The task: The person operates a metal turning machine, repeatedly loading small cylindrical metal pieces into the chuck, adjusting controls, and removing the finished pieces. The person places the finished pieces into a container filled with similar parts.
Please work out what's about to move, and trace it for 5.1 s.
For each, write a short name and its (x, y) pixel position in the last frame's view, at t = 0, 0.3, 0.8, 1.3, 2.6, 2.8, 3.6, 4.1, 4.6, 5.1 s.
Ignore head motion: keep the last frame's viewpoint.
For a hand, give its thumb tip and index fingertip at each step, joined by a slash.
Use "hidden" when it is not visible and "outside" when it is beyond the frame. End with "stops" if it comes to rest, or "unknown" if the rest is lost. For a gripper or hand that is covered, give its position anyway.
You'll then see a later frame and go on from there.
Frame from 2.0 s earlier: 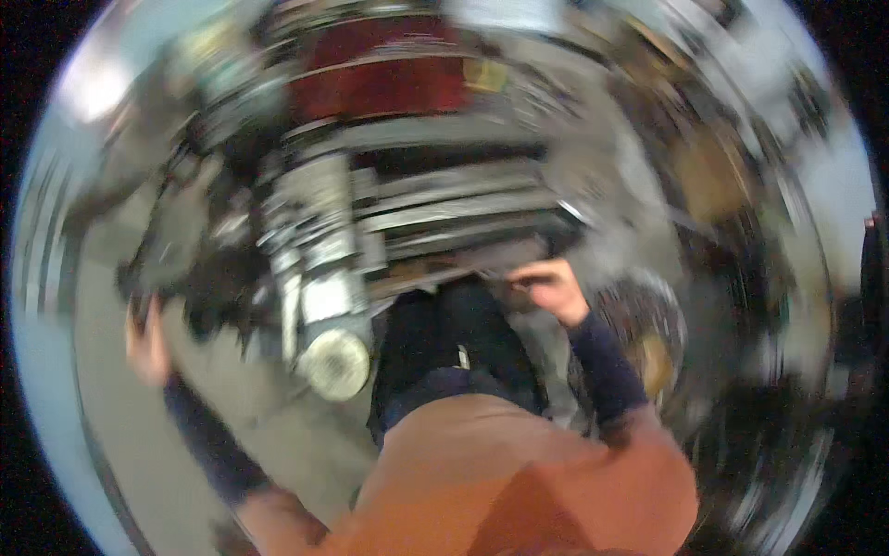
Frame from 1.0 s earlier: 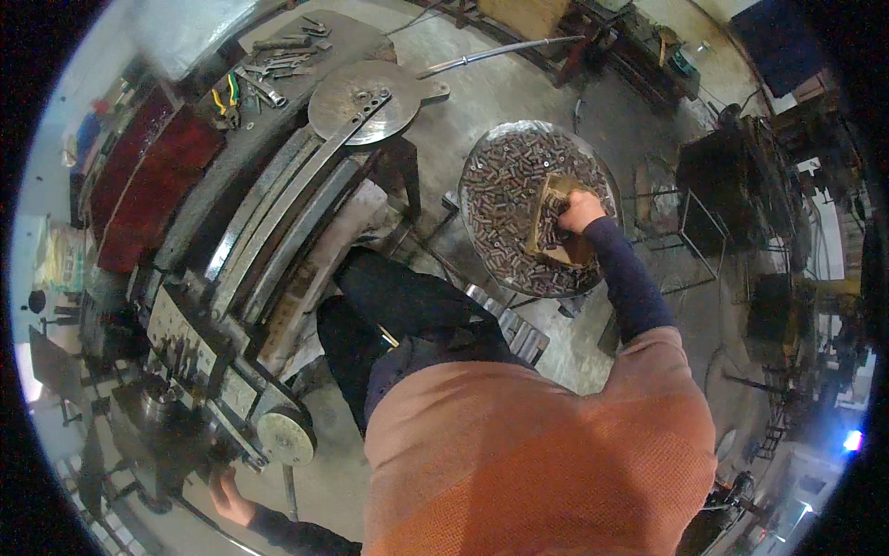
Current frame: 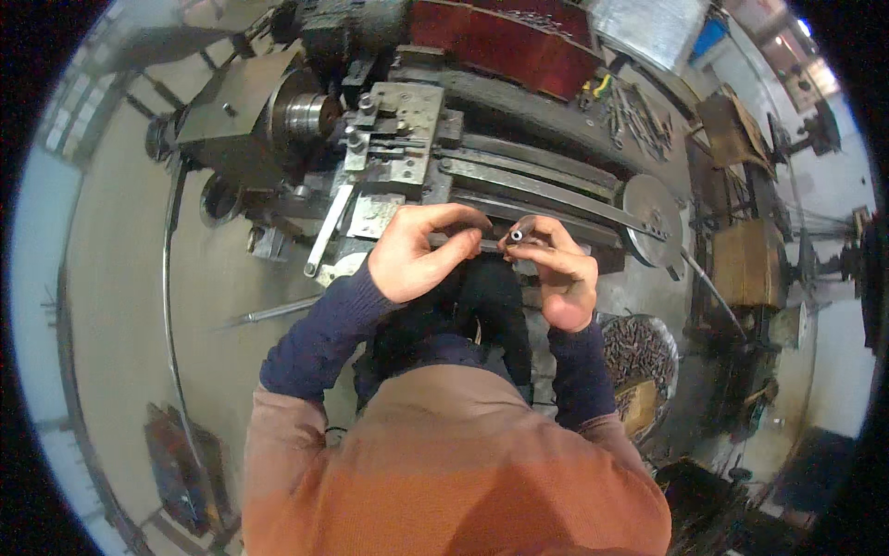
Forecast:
small hollow metal cylinder: (517, 236) (493, 229) (486, 223) (479, 229) (452, 218) (451, 215) (178, 168) (219, 109) stops
left hand: (475, 235)/(483, 227) (468, 232)/(474, 221) (474, 233)/(484, 221) (473, 237)/(484, 223) (434, 222)/(458, 219) (434, 222)/(456, 214) (195, 158)/(194, 150) (223, 111)/(221, 102) (217, 191)/(208, 171) (267, 264)/(266, 250)
right hand: (525, 280)/(511, 251) (514, 286)/(493, 246) (533, 288)/(491, 239) (535, 285)/(487, 242) (480, 282)/(458, 231) (477, 280)/(457, 228) (545, 264)/(534, 242) (558, 274)/(550, 252) (590, 299)/(586, 280) (641, 409)/(646, 401)

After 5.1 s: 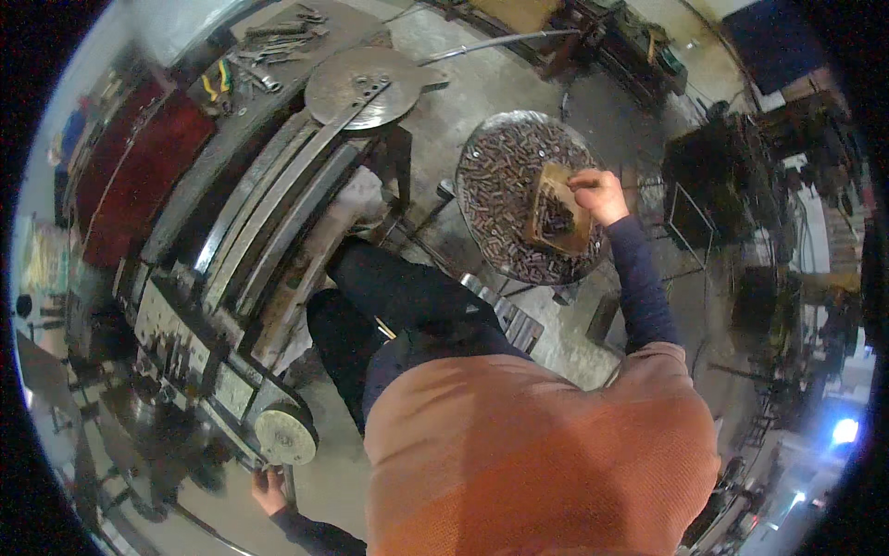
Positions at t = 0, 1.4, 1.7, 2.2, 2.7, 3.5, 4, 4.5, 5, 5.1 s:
small hollow metal cylinder: hidden (380, 223) (255, 359) (203, 398) (154, 378) hidden hidden hidden hidden hidden
steel feed lever with pale disc hub: (285, 436) (285, 436) (285, 436) (285, 436) (285, 436) (285, 436) (285, 436) (285, 436) (298, 432) (303, 431)
steel feed lever with large grey disc: (364, 88) (364, 88) (364, 88) (364, 88) (364, 88) (364, 88) (364, 88) (401, 67) (401, 65) (393, 68)
left hand: (267, 470)/(258, 463) (232, 461)/(220, 448) (260, 381)/(243, 359) (201, 432)/(193, 421) outside outside (264, 454)/(253, 458) (270, 493)/(260, 491) (315, 538)/(308, 534) (315, 539)/(308, 537)
right hand: (574, 193)/(569, 182) (437, 238)/(392, 236) (306, 354)/(280, 351) (221, 373)/(206, 394) (154, 378)/(151, 365) (154, 376)/(151, 367) (281, 129)/(262, 133) (489, 60)/(479, 38) (515, 98)/(518, 88) (513, 108)/(514, 99)

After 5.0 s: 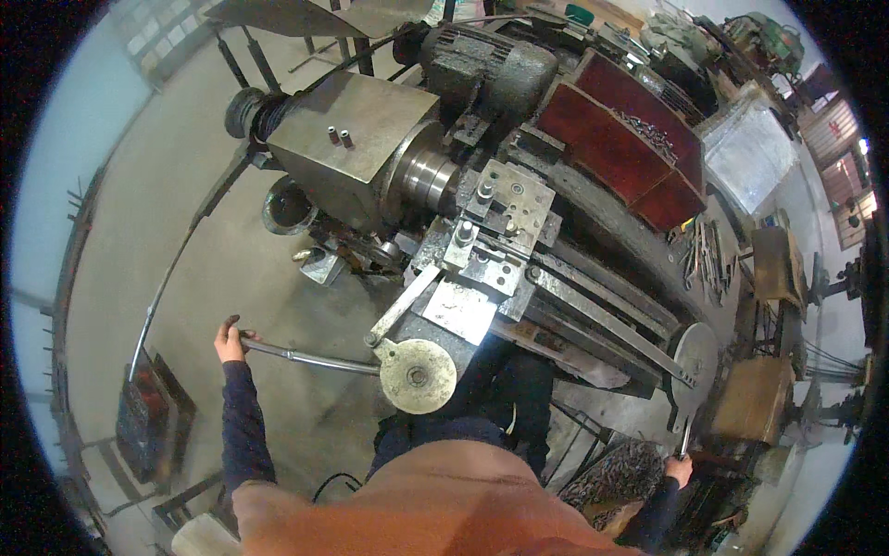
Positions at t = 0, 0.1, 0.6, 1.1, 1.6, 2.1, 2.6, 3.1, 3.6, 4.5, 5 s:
small hollow metal cylinder: hidden hidden hidden hidden hidden hidden hidden hidden hidden (477, 334) (459, 322)
long curved metal clamping lever: (174, 261) (174, 261) (174, 261) (174, 261) (174, 261) (174, 261) (174, 261) (174, 261) (191, 265) (204, 287) (204, 287)
lathe tool slide with bolted steel block: (499, 227) (497, 223) (503, 223) (507, 219) (510, 212) (515, 214) (505, 212) stops
left hand: (232, 327)/(234, 316) (229, 325)/(229, 314) (229, 317)/(228, 306) (267, 269)/(269, 271) (289, 234)/(289, 233) (293, 226)/(293, 229) (322, 255)/(307, 253) (304, 271)/(298, 260) (192, 291)/(181, 304) (461, 325)/(486, 339) (442, 317)/(466, 333)
right hand: (675, 457)/(682, 456) (668, 460)/(674, 457) (666, 457)/(674, 456) (688, 442)/(696, 445) (666, 457)/(673, 461) (710, 426)/(721, 424) (646, 439)/(658, 428) (637, 293)/(640, 260) (450, 204)/(451, 192) (492, 390)/(477, 349) (477, 379)/(456, 341)

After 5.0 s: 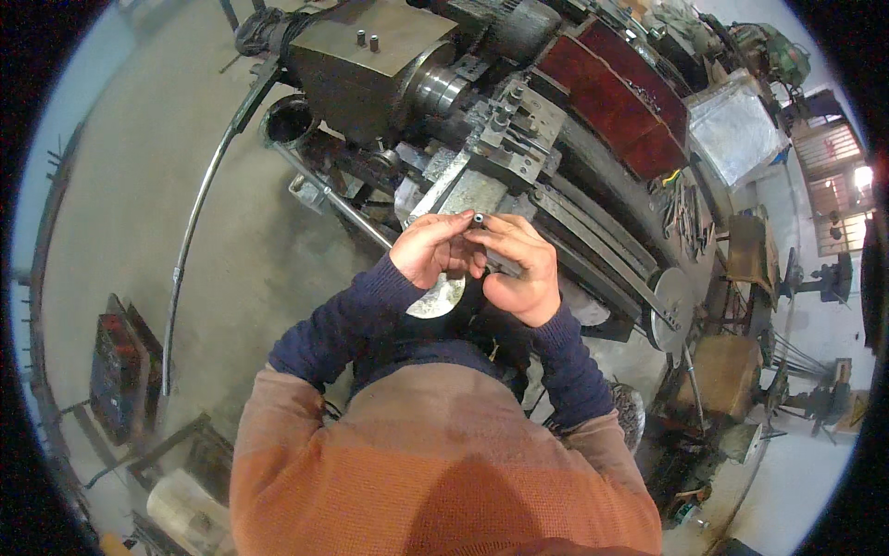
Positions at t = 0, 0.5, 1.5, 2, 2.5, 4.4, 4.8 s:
small hollow metal cylinder: (478, 218) (456, 220) (462, 114) hidden hidden hidden hidden
long curved metal clamping lever: (201, 192) (201, 192) (204, 180) (163, 163) (169, 171) stops
left hand: (461, 214)/(482, 233) (454, 211)/(453, 221) (200, 232)/(185, 233) (140, 199)/(140, 189) (300, 192)/(294, 184) (269, 167)/(268, 168) (312, 178)/(300, 181)
right hand: (492, 276)/(477, 234) (473, 258)/(461, 232) (473, 121)/(478, 114) (479, 124)/(471, 112) (632, 234)/(633, 205) (681, 372)/(697, 367) (629, 382)/(636, 375)

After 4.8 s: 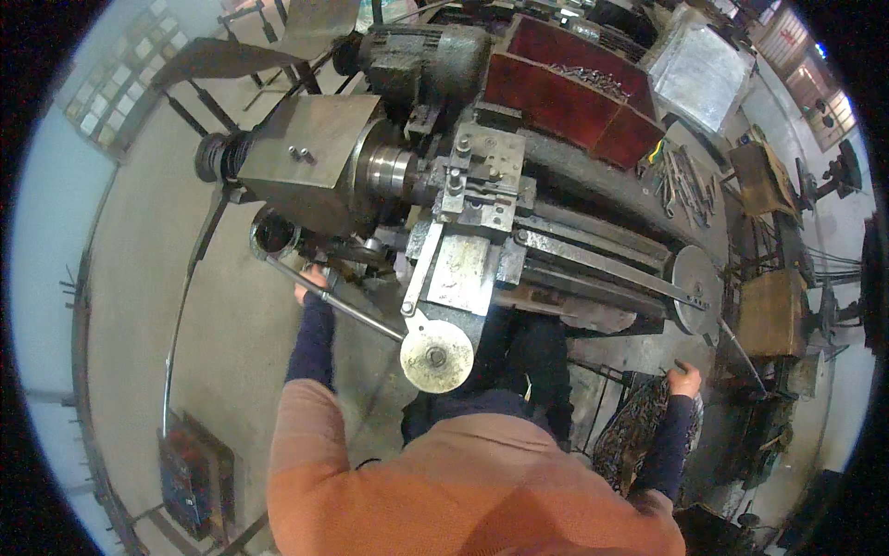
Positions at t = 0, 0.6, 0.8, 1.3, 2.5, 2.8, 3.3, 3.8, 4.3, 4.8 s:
small hollow metal cylinder: (304, 153) (304, 153) (304, 153) (304, 153) (304, 153) (304, 153) (303, 153) (365, 203) (441, 266) (420, 179)
long curved metal clamping lever: (181, 303) (181, 303) (180, 301) (221, 311) (212, 335) (212, 335) (212, 335) (212, 335) (212, 335) (215, 319)
left hand: (315, 270)/(306, 275) (286, 292)/(279, 281) (190, 303)/(180, 295) (239, 356)/(220, 359) (479, 280)/(489, 292) (336, 228)/(338, 222) (311, 156)/(300, 143) (471, 313)/(480, 298) (403, 292)/(412, 271) (231, 374)/(211, 362)
right hand: (674, 367)/(679, 357) (543, 203)/(532, 166) (431, 194)/(426, 180) (428, 195)/(428, 178) (546, 305)/(533, 275) (623, 131)/(621, 88) (609, 238)/(605, 206) (514, 329)/(486, 318) (475, 272)/(458, 265) (435, 191)/(437, 177)

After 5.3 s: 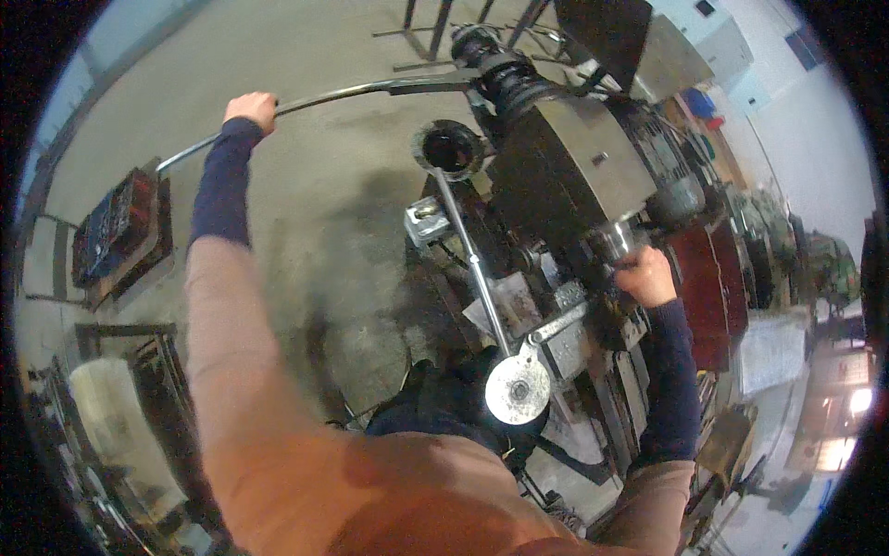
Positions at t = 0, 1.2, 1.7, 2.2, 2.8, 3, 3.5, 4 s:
long curved metal clamping lever: (299, 104) (355, 127) (355, 127) (355, 127) (355, 127) (355, 127) (355, 127) (313, 117)
steel feed lever with pale disc hub: (518, 391) (518, 391) (500, 378) stops
steel feed lever with large grey disc: hidden (642, 476) (651, 477) (658, 479) (655, 482) (662, 478) stops
lathe tool slide with bolted steel block: (653, 308) (653, 308) (654, 306) (651, 306) (641, 300) (636, 299) (636, 299) hidden
left hand: (266, 117)/(271, 110) (388, 188)/(382, 178) (440, 180)/(433, 181) (439, 180)/(433, 177) (425, 170)/(414, 172) (402, 193)/(393, 179) (414, 219)/(408, 205) (292, 108)/(283, 98)
right hand: (620, 278)/(625, 265) (635, 516)/(645, 511) (603, 535)/(606, 540) (589, 534)/(592, 539) (620, 528)/(631, 532) (591, 520)/(608, 520) (644, 498)/(655, 489) (609, 269)/(611, 256)

